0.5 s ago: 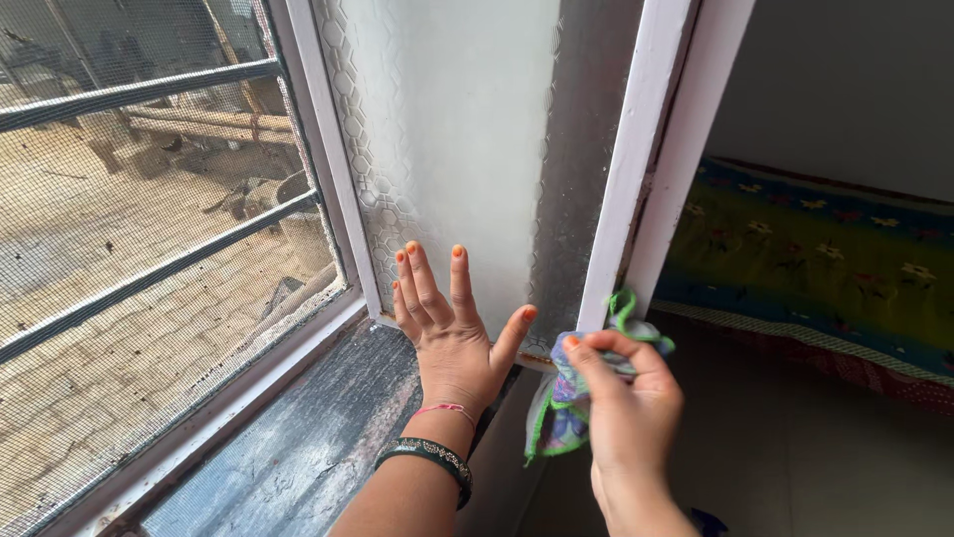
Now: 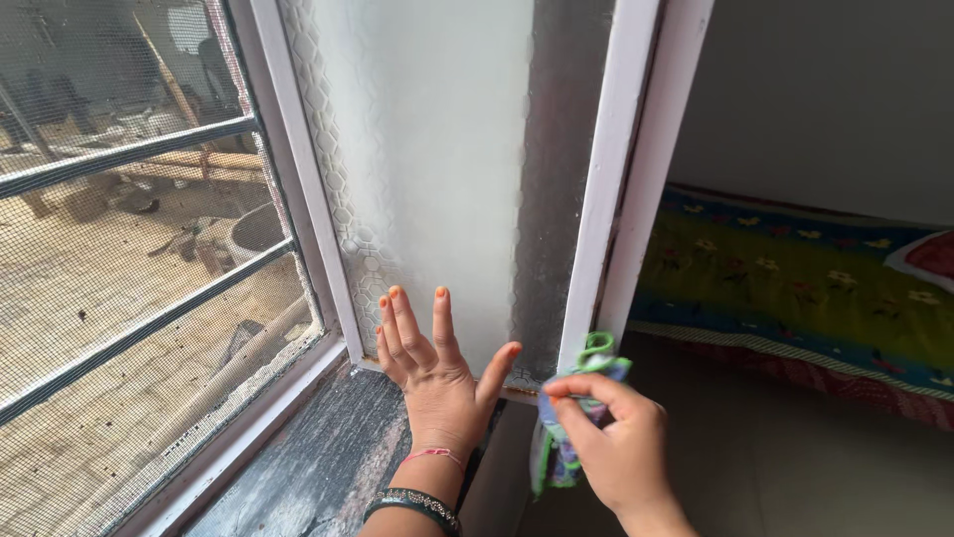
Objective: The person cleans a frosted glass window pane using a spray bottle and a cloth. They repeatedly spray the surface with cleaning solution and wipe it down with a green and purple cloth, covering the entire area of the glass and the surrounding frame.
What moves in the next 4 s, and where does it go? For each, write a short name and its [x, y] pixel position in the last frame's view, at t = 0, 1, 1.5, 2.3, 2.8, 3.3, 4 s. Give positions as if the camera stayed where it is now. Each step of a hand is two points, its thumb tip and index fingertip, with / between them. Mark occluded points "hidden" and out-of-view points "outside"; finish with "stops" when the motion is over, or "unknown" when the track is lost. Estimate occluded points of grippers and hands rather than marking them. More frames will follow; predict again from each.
green and purple floral cloth: [569, 418] [554, 442] [584, 445] [819, 415] [948, 519] [863, 482] [480, 455]
left hand: [518, 346]/[439, 287] [518, 353]/[439, 290] [561, 378]/[614, 339] [772, 388]/[773, 348] [790, 414]/[809, 400] [581, 430]/[579, 413] [414, 479]/[392, 360]
right hand: [564, 401]/[556, 390] [612, 314]/[597, 311] [615, 322]/[600, 321] [845, 370]/[808, 337] outside [845, 407]/[812, 373] [486, 410]/[445, 356]

